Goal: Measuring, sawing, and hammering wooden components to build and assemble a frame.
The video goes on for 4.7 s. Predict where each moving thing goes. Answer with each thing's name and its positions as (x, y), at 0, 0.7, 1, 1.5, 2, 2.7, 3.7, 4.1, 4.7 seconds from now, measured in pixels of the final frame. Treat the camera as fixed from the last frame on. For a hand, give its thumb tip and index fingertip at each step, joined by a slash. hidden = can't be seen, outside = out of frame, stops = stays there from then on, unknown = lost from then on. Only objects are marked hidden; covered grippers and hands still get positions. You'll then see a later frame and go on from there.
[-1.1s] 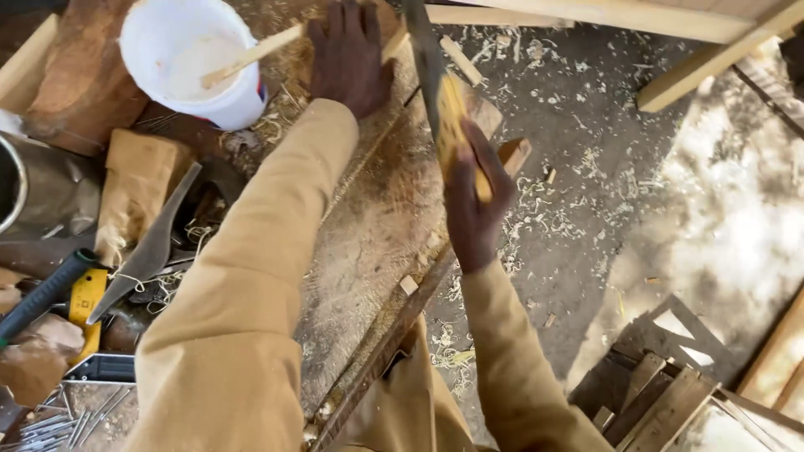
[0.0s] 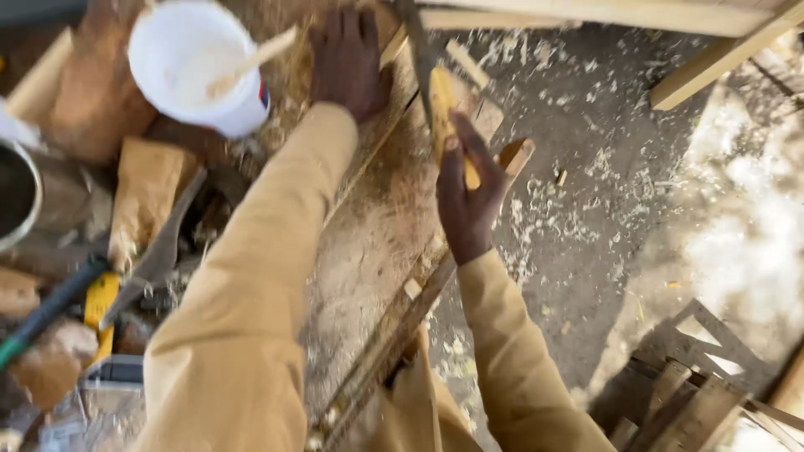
hand saw with yellow wooden handle: (425, 60) (437, 125) (423, 91) (435, 149) (459, 180) (505, 293) (489, 284) (477, 237) (475, 249)
small pale wood strip: (393, 45) (386, 50) (384, 50) (386, 62) (431, 140) (431, 185) (428, 171) (425, 164) hidden
left hand: (388, 71)/(363, 12) (383, 74)/(359, 10) (381, 77)/(357, 14) (383, 76)/(358, 14) (419, 166)/(415, 142) (412, 207)/(412, 180) (411, 200)/(406, 179) (412, 193)/(411, 164) (412, 184)/(409, 158)
right hand: (459, 153)/(456, 133) (474, 245)/(476, 220) (461, 200)/(459, 180) (487, 278)/(482, 255) (501, 305)/(498, 281) (566, 408)/(560, 384) (545, 411)/(545, 386) (519, 332)/(516, 306) (518, 354)/(516, 330)

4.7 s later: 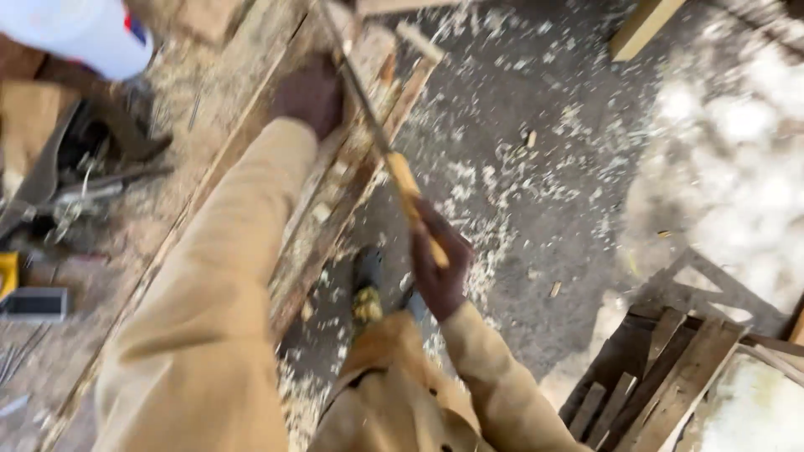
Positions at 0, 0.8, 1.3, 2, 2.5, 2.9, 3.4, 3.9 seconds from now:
hand saw with yellow wooden handle: (369, 116) (407, 197) (291, 315) outside outside outside outside hidden
small pale wood strip: hidden hidden (240, 358) outside outside outside (431, 319) (572, 35)
short red pencil: (85, 259) (85, 259) (85, 259) (85, 259) (138, 274) (253, 219) (420, 140) (619, 46)
left hand: (333, 86)/(327, 59) (327, 86)/(318, 62) (231, 363)/(234, 325) outside outside outside (352, 250)/(381, 269) outside
right hand: (420, 227)/(418, 203) (476, 312)/(474, 283) (443, 397)/(432, 362) outside (141, 286)/(154, 272) (200, 257)/(207, 240) (401, 228)/(403, 250) (581, 39)/(575, 67)

